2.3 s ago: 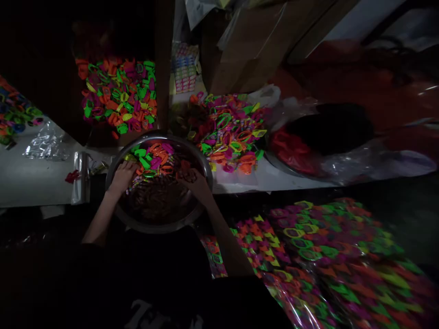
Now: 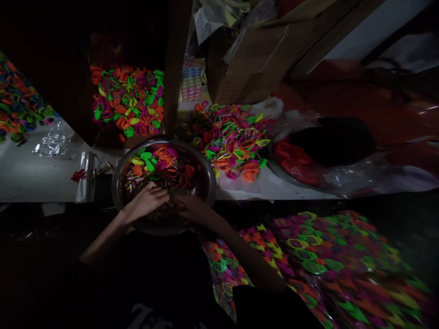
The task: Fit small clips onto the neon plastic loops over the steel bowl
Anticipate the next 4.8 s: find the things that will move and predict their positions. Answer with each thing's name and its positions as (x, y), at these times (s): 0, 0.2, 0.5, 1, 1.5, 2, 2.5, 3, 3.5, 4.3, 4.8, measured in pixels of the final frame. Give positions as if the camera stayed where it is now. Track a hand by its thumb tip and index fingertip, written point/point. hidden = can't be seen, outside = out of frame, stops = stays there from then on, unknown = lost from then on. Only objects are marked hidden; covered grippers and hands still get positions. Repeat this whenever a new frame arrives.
yellow plastic loop: hidden hidden hidden hidden hidden (136, 167) (136, 167) (136, 167) (136, 167) (145, 180) (151, 190)
handful of small striped clips: (178, 203) (180, 208) (181, 211) (231, 168) (196, 187) (187, 191) (185, 201) (183, 203) (182, 198) (181, 190) (182, 198)
right hand: (177, 212)/(170, 206) (179, 214)/(175, 212) (179, 213)/(177, 214) (213, 167)/(212, 162) (188, 188)/(186, 182) (179, 195)/(173, 184) (181, 203)/(169, 189) (185, 206)/(169, 196) unknown

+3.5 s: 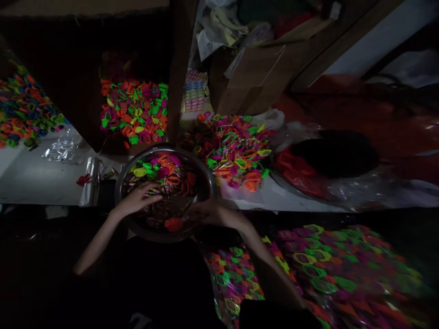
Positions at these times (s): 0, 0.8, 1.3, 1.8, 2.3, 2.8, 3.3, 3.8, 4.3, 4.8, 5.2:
yellow plastic loop: (139, 172) (147, 184) (153, 194) (161, 200) (167, 211) (173, 222) hidden hidden hidden hidden hidden
handful of small striped clips: (184, 203) (183, 195) (184, 203) (184, 208) (191, 206) (195, 215) (206, 189) (183, 198) (189, 198) (187, 202) (187, 203)
left hand: (159, 198)/(161, 187) (141, 177)/(141, 175) (163, 199)/(157, 193) (166, 201)/(163, 196) (169, 205)/(165, 205) (157, 191)/(154, 185) (144, 180)/(143, 176) (168, 196)/(165, 186) (171, 202)/(167, 191) (171, 200)/(168, 193) (170, 200)/(168, 197)

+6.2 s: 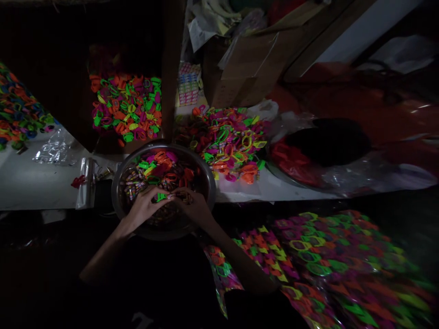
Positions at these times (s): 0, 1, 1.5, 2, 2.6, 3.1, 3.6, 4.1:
green plastic loop: (160, 196) (160, 202) (194, 162) (234, 173) stops
green plastic loop: hidden hidden hidden (155, 182) (157, 192) (160, 193) stops
handful of small striped clips: (185, 197) (184, 201) (227, 171) (199, 180) (180, 191) (181, 197) stops
left hand: (169, 200)/(168, 195) (169, 203)/(168, 201) (154, 182)/(154, 177) (157, 185)/(152, 185) (165, 194)/(160, 188) (166, 199)/(167, 189) (168, 199)/(169, 188) (168, 199)/(169, 192)
right hand: (171, 197)/(171, 195) (172, 200)/(170, 198) (215, 169)/(211, 171) (190, 183)/(192, 176) (170, 195)/(168, 189) (177, 196)/(169, 192) (184, 197)/(169, 192) (179, 198)/(169, 193)

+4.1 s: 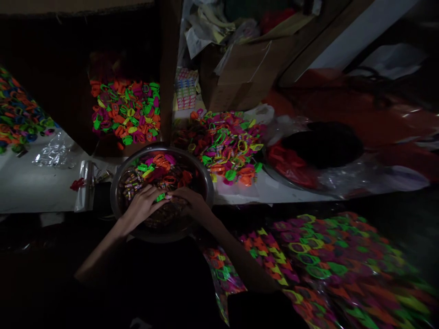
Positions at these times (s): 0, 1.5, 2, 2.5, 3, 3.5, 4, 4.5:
magenta plastic loop: hidden (157, 176) (157, 187) (159, 195) (157, 195) (158, 196) (169, 208) hidden
handful of small striped clips: (179, 202) (195, 188) (182, 192) (181, 197) (181, 198) (180, 198) (182, 209) (181, 205)
left hand: (166, 201)/(167, 194) (162, 177)/(157, 179) (168, 192)/(164, 184) (167, 198)/(165, 190) (166, 197)/(165, 188) (166, 199)/(165, 188) (166, 208)/(166, 209) (146, 181)/(142, 180)
right hand: (178, 200)/(167, 195) (187, 188)/(185, 183) (173, 194)/(170, 189) (171, 197)/(166, 192) (172, 196)/(167, 191) (171, 200)/(165, 192) (175, 211)/(168, 212) (214, 176)/(210, 183)

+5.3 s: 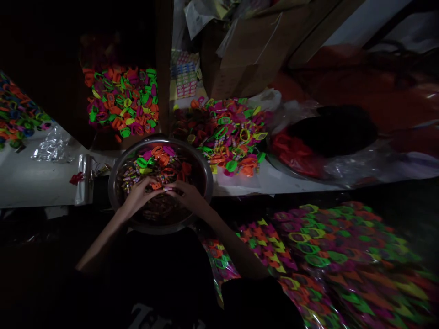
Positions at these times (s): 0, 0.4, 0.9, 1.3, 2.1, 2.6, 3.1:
orange plastic loop: (156, 186) (156, 190) (159, 191) (184, 174) hidden hidden hidden
left hand: (162, 192)/(158, 185) (162, 196)/(160, 187) (164, 192)/(163, 189) (154, 189)/(156, 188) (143, 193)/(145, 192) stops
right hand: (168, 192)/(163, 189) (166, 194)/(164, 191) (167, 190)/(165, 188) (193, 178)/(188, 176) (151, 215)/(149, 213) (157, 216)/(156, 215) (161, 218)/(158, 219)

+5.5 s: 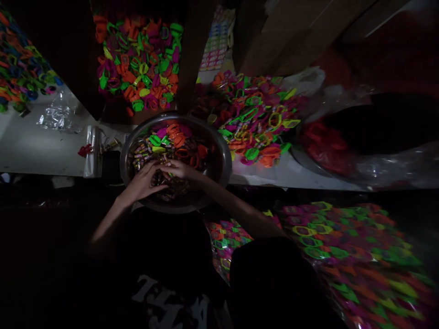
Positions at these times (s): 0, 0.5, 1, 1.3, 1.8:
handful of small striped clips: (163, 175) (177, 183) (178, 184) (176, 182) (175, 170)
right hand: (160, 170)/(164, 175) (186, 176)/(189, 177) (192, 188)/(188, 184) (191, 183)/(188, 183) (175, 165)/(175, 174)

